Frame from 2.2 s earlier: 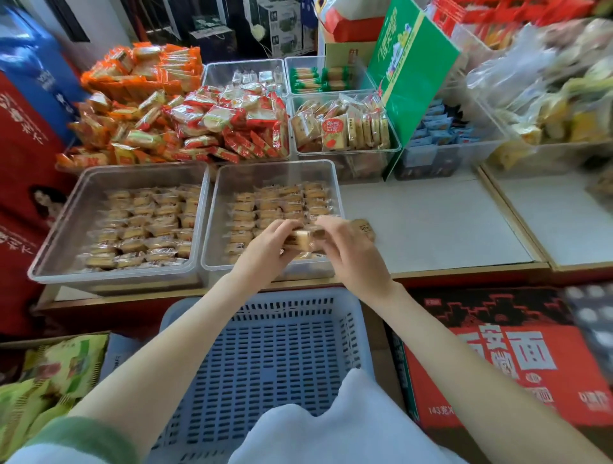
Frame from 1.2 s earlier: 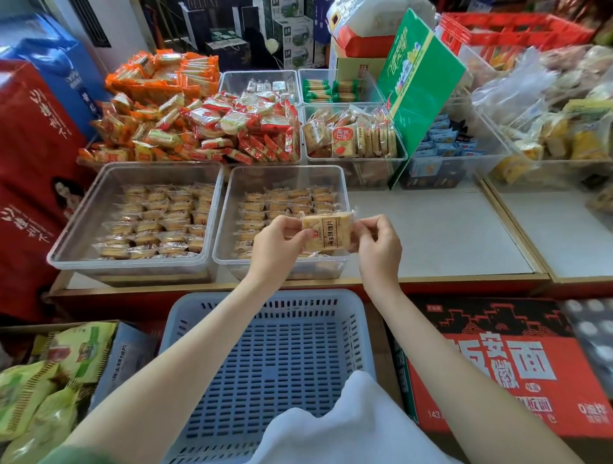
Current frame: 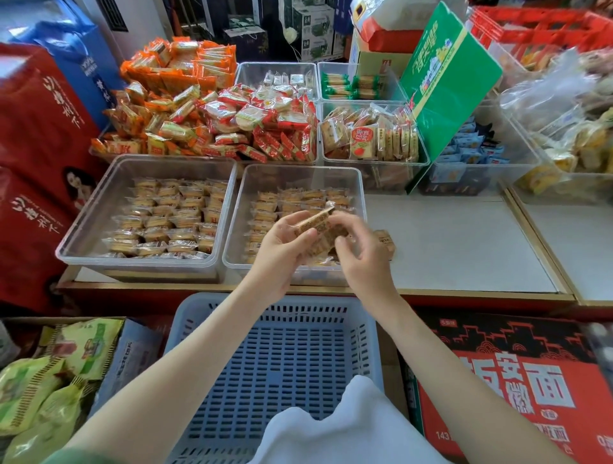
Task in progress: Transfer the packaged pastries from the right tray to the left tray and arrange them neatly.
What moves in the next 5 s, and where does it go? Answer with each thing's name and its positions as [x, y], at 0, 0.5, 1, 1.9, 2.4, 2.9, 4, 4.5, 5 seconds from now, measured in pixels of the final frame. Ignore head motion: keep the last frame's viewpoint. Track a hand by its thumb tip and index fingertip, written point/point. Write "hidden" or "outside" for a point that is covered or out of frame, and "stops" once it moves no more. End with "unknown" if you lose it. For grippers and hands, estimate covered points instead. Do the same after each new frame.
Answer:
wrapped tan pastry packet: [314, 224] [313, 245] [314, 229] [335, 246] [343, 253] stops
wrapped tan pastry packet: hidden hidden hidden [335, 270] [335, 270] [333, 268] [337, 197] [340, 236] [358, 259]
left hand: [316, 234]/[312, 218] [310, 241]/[314, 223] [314, 227]/[317, 219] [312, 267]/[320, 226] [312, 268]/[318, 225] [312, 266]/[318, 225] [327, 230]/[318, 185] [318, 227]/[313, 226] [329, 243]/[328, 252]
right hand: [337, 237]/[328, 214] [343, 235]/[336, 224] [317, 237]/[323, 211] [344, 247]/[334, 225] [343, 259]/[331, 251] [324, 268]/[326, 252] [340, 216]/[334, 196] [366, 224]/[363, 216] [379, 247]/[382, 245]

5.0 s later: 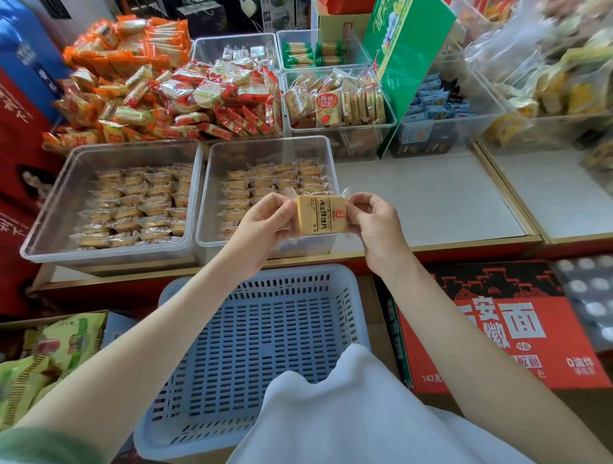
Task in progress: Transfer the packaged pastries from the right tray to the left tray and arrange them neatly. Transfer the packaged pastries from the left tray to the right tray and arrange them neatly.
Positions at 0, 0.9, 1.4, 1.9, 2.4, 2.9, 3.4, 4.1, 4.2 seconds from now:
wrapped tan pastry packet: [321, 214] [293, 193] [286, 208] [284, 200] [314, 225] [313, 232] stops
left hand: [293, 204]/[293, 213] [301, 207]/[299, 196] [282, 207]/[288, 200] [286, 197]/[284, 198] [285, 226]/[290, 215] [285, 226]/[289, 211] [288, 224]/[284, 199] [251, 222]/[247, 203] [221, 234]/[218, 213]
right hand: [345, 203]/[347, 201] [302, 221]/[294, 216] [312, 200]/[307, 190] [285, 215]/[294, 180] [319, 225]/[306, 214] [331, 219]/[326, 218] [320, 230]/[301, 200] [309, 228]/[298, 193] [294, 225]/[285, 189]

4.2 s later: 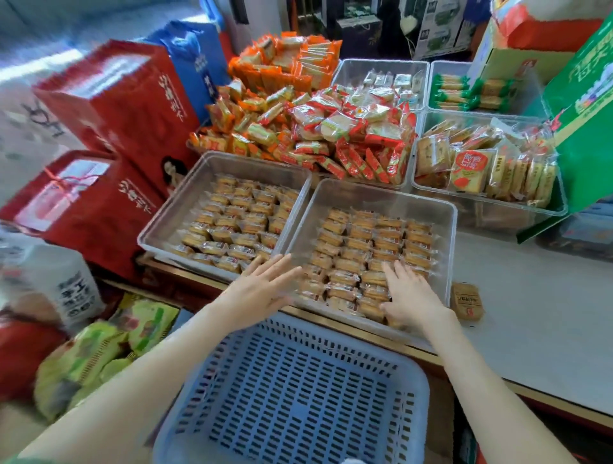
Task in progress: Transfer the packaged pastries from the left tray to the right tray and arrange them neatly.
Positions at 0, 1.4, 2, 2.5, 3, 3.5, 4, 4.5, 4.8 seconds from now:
wrapped tan pastry packet: hidden [209, 174] [210, 179] [212, 183] [180, 159] [173, 229] [137, 278] [154, 281] [244, 278]
left hand: [295, 297]/[302, 263] [212, 207]/[212, 180] [206, 198]/[202, 170] [208, 206]/[204, 187] [186, 174]/[190, 164] [167, 212]/[170, 217] [135, 246]/[141, 249] [171, 296]/[201, 272] [250, 290]/[272, 280]
right hand: [378, 302]/[383, 256] [240, 220]/[244, 208] [221, 185]/[216, 169] [216, 181]/[218, 174] [211, 154]/[203, 153] [223, 225]/[218, 228] [202, 261]/[195, 267] [172, 291]/[204, 256] [232, 302]/[249, 266]

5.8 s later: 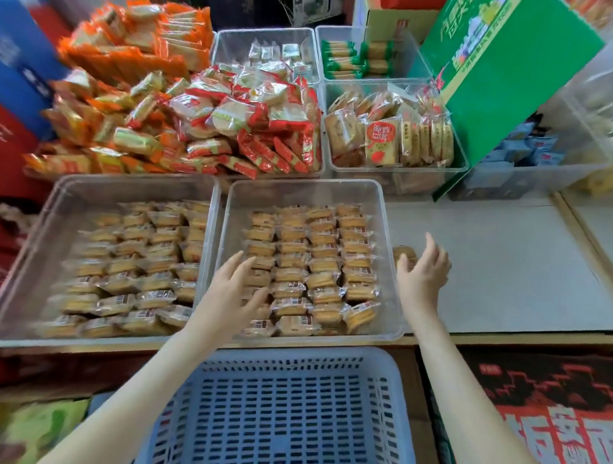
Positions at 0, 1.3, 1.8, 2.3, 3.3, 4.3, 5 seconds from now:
wrapped tan pastry packet: hidden [33, 217] outside outside outside [79, 197] [108, 212]
wrapped tan pastry packet: hidden hidden hidden hidden hidden [72, 232] [104, 235]
left hand: [266, 287]/[255, 256] [45, 245]/[31, 217] outside outside outside [64, 243]/[27, 209] [77, 251]/[32, 210]
right hand: [404, 258]/[430, 238] [47, 225]/[46, 198] outside [75, 406]/[60, 441] outside [76, 204]/[81, 187] [103, 236]/[108, 223]

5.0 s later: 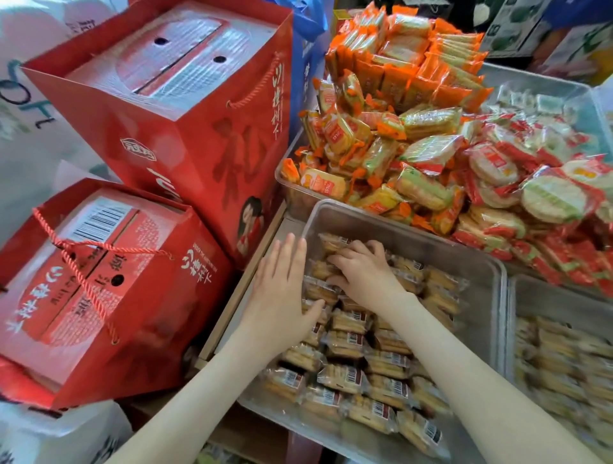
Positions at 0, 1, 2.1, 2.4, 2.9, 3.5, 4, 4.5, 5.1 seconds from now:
wrapped tan pastry packet: [324, 269] outside outside hidden outside outside [381, 288] [322, 254] [325, 257]
wrapped tan pastry packet: [320, 291] [320, 291] [320, 291] [320, 291] [320, 291] [320, 291] [320, 291] [320, 291] [336, 299]
left hand: [324, 297]/[298, 235] outside outside unknown
right hand: [328, 273]/[329, 256] outside outside unknown

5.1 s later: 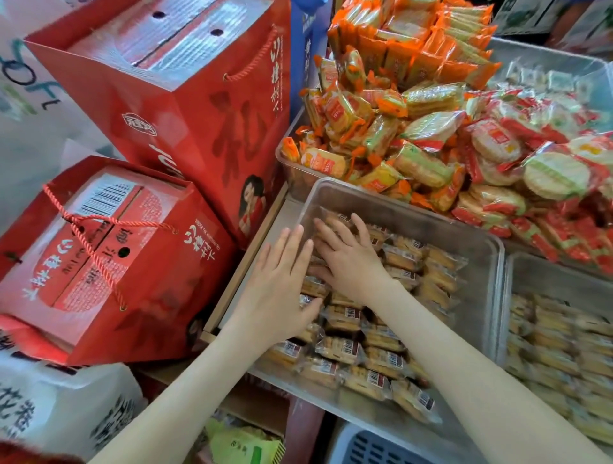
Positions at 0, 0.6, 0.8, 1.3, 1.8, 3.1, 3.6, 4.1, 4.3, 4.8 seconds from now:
wrapped tan pastry packet: [334, 266] [350, 287] [425, 379] outside outside outside outside [380, 359] [355, 268] [320, 253]
left hand: [318, 298]/[303, 240] [336, 299]/[315, 237] [383, 369]/[389, 334] outside outside outside outside [358, 400]/[374, 308] [323, 311]/[334, 253] [311, 290]/[299, 235]
right hand: [312, 265]/[314, 236] [369, 286]/[364, 264] [444, 387]/[473, 364] outside outside outside outside [328, 387]/[393, 284] [349, 280]/[352, 246] [332, 264]/[331, 239]

